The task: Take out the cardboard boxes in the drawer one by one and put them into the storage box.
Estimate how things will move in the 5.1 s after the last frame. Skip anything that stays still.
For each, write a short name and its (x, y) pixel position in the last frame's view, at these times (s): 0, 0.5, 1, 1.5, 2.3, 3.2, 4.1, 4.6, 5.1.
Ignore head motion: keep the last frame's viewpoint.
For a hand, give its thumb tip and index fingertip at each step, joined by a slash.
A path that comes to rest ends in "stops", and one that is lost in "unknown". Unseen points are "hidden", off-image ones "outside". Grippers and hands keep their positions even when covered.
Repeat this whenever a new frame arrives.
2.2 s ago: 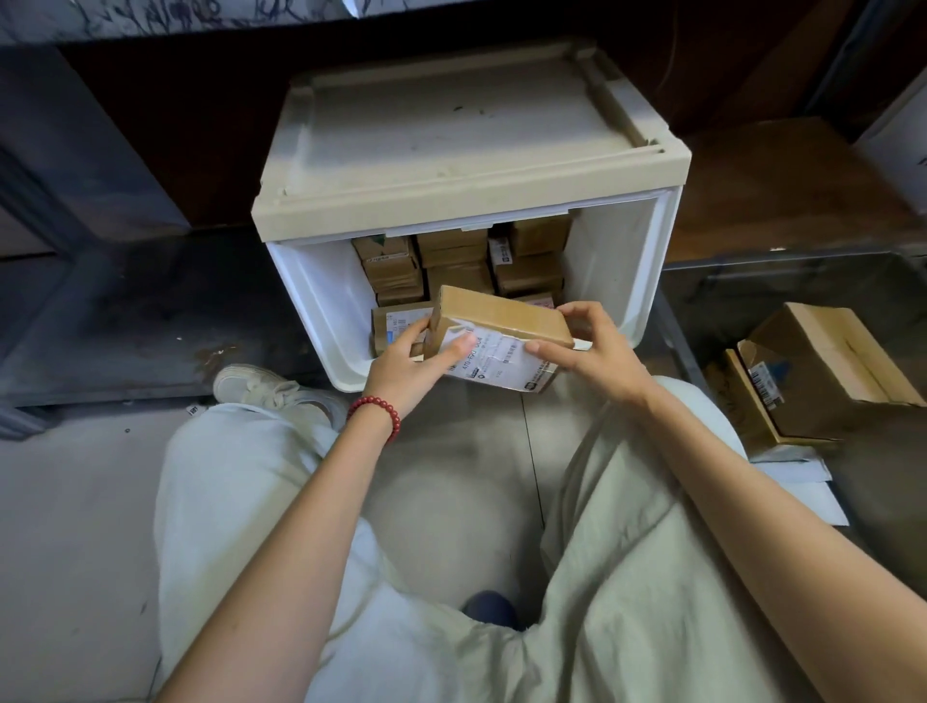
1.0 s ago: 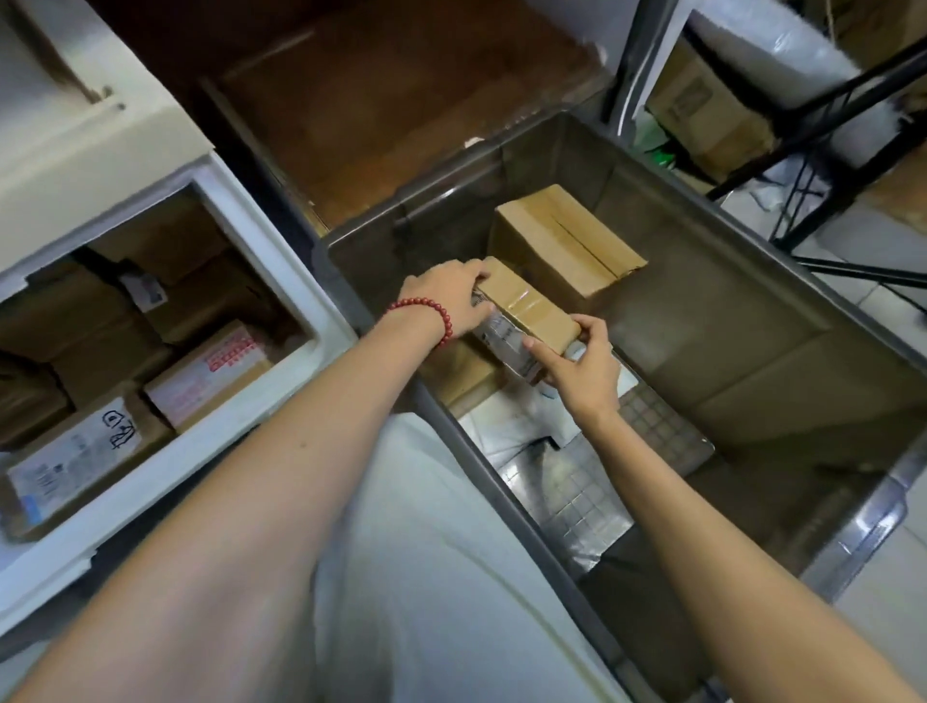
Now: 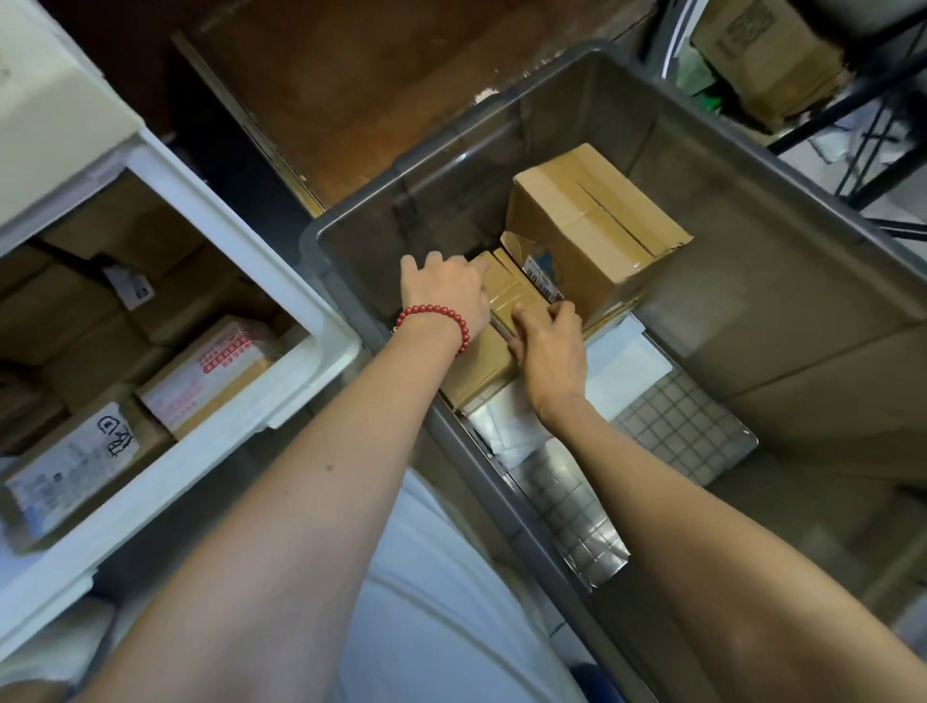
small cardboard box with red-printed label: (210, 375) (210, 375) (210, 375) (210, 375) (183, 374) (11, 602) (34, 521) outside (142, 508)
left hand: (480, 283)/(479, 258) (472, 290)/(471, 253) (193, 447)/(185, 409) (122, 482)/(86, 449) (164, 417)/(143, 405) outside (56, 668)/outside outside outside
right hand: (518, 334)/(517, 309) (502, 366)/(522, 331) (267, 382)/(281, 322) (191, 402)/(228, 337) (177, 372)/(231, 331) (59, 602)/outside (80, 448)/(139, 437) (37, 506)/(126, 556) (92, 502)/(205, 356)

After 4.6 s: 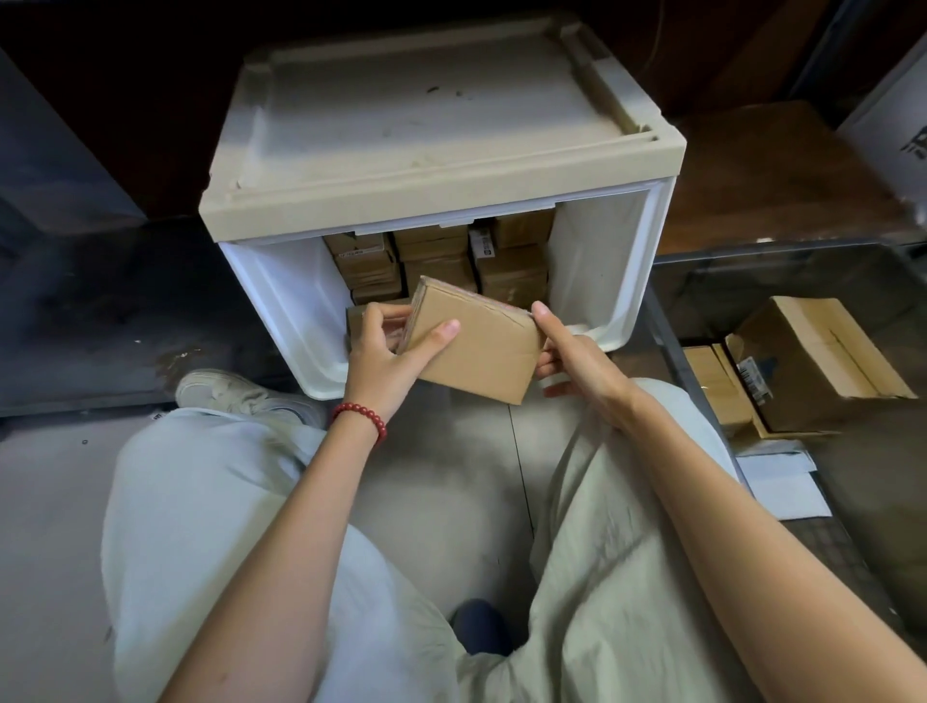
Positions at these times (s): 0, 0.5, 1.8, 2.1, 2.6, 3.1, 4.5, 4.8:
small cardboard box with red-printed label: (475, 341) (614, 320) (670, 361) (668, 357) (693, 358) stops
cardboard box with blue-and-white label and handwriting: (359, 325) (359, 325) (359, 325) (359, 325) (359, 325) (359, 325) (442, 314) (456, 301)
left hand: (460, 320)/(418, 310) (604, 278)/(574, 252) (699, 338)/(686, 307) (699, 339)/(682, 306) (593, 333)/(575, 299) (411, 341)/(390, 313) (428, 328)/(391, 305) (439, 320)/(395, 285)
right hand: (531, 305)/(526, 357) (651, 296)/(652, 279) (705, 358)/(697, 370) (693, 361)/(693, 366) (707, 323)/(712, 315) (487, 317)/(498, 302) (468, 309)/(495, 299) (492, 303)/(512, 294)

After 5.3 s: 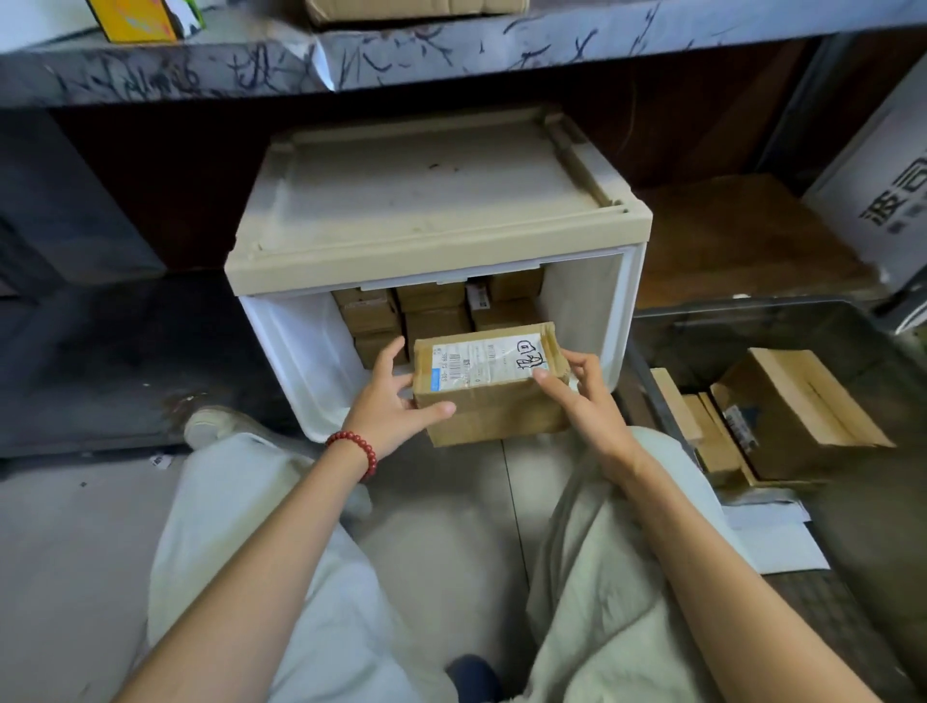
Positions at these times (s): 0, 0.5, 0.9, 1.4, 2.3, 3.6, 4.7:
cardboard box with blue-and-white label and handwriting: (490, 383) (480, 391) (467, 380) (474, 377) (486, 391) (760, 414) (732, 402)
left hand: (460, 406)/(404, 339) (416, 364)/(385, 358) (399, 352)/(371, 352) (400, 342)/(380, 340) (456, 383)/(405, 346) (741, 402)/(743, 361) (573, 386)/(558, 359)
right hand: (533, 371)/(549, 356) (534, 358)/(534, 334) (517, 379)/(527, 357) (540, 355)/(539, 357) (514, 380)/(523, 353) (759, 439)/(861, 455) (612, 364)/(626, 352)

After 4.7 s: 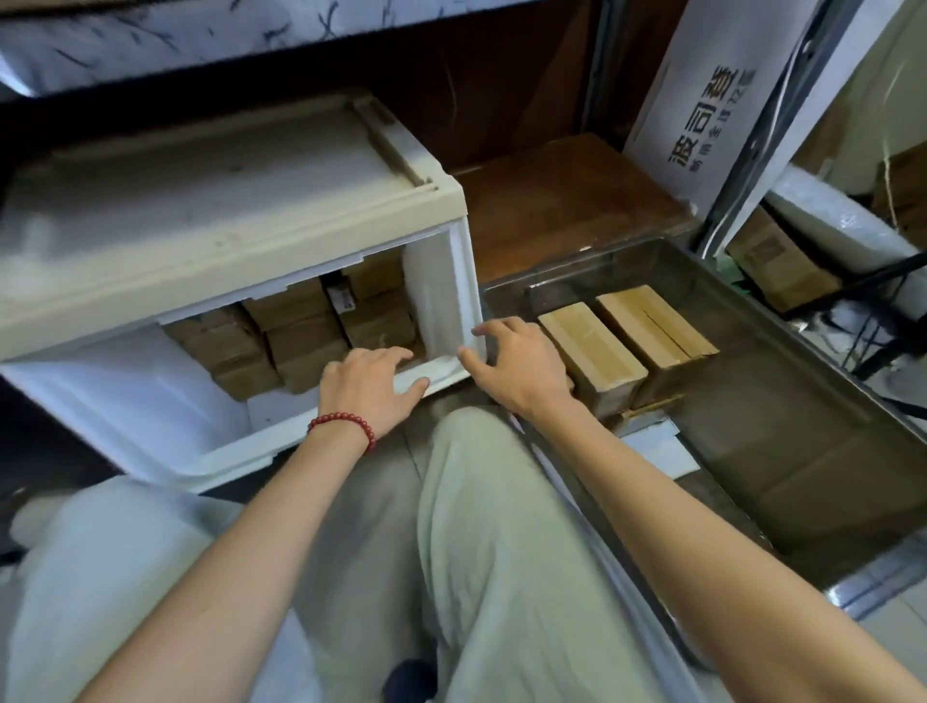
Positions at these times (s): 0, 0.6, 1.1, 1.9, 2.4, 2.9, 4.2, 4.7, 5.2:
larger taped cardboard box with barcode label: (309, 352) (309, 352) (309, 352) (302, 346) (304, 354) (291, 378) (265, 489) (269, 460) (265, 464)
left hand: (427, 373)/(411, 349) (289, 400)/(265, 368) (283, 390)/(260, 361) (299, 370)/(275, 346) (290, 365)/(264, 356) (282, 377)/(229, 374) (138, 507)/(148, 500) (266, 556)/(160, 473) (177, 510)/(179, 510)
right hand: (456, 342)/(473, 326) (335, 380)/(352, 348) (326, 361)/(335, 335) (301, 371)/(333, 332) (318, 367)/(334, 333) (311, 385)/(327, 342) (337, 427)/(344, 393) (345, 412)/(363, 387) (344, 407)/(334, 419)

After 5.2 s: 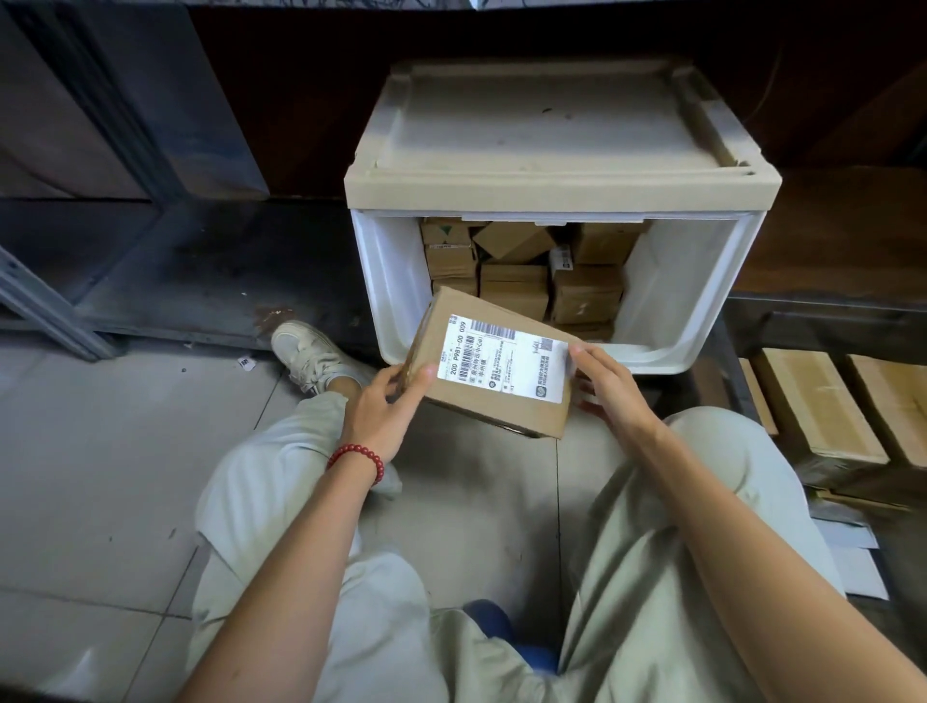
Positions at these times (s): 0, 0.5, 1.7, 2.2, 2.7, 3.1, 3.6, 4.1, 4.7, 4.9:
larger taped cardboard box with barcode label: (492, 362) (506, 367) outside (901, 390) (795, 362) (784, 362) stops
left hand: (435, 364)/(417, 367) (437, 364)/(433, 366) outside/(919, 310) (889, 386)/(883, 308) (774, 384)/(772, 343) (715, 365)/(707, 331) (538, 329)/(524, 288) (494, 322)/(476, 292) (487, 309)/(473, 285) (492, 313)/(477, 281)
right hand: (567, 346)/(553, 353) (550, 345)/(549, 324) outside outside (811, 394)/(848, 375) (805, 378)/(824, 357) (616, 328)/(635, 305) (533, 315)/(556, 293) (510, 312)/(533, 289) (516, 313)/(544, 292)

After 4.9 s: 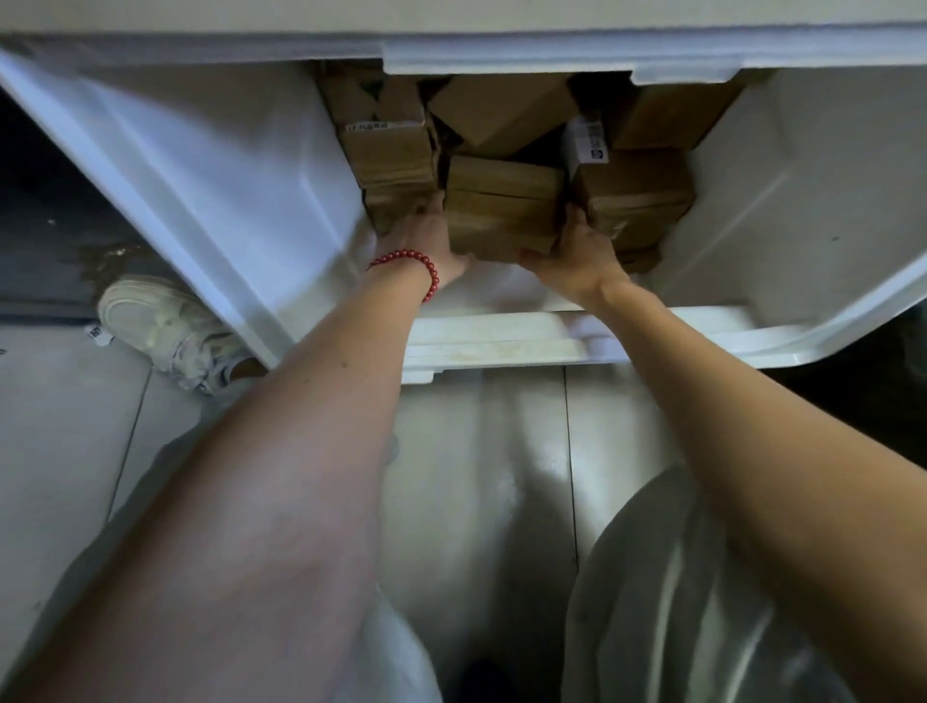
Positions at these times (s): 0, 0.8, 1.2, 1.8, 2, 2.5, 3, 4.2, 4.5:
small cardboard box with wraparound white label: (503, 209) (531, 258) (546, 417) (572, 397) (553, 420) (533, 435) (693, 529) outside outside
left hand: (473, 251)/(442, 190) (507, 303)/(426, 238) (503, 503)/(395, 348) (567, 505)/(406, 357) (514, 453)/(387, 384) (452, 411)/(387, 386) (648, 482)/(514, 335) outside outside
right hand: (513, 250)/(556, 205) (576, 311)/(626, 241) (648, 440)/(679, 369) (770, 345)/(658, 302) (759, 345)/(626, 323) (627, 484)/(613, 381) (836, 480)/(748, 321) outside outside

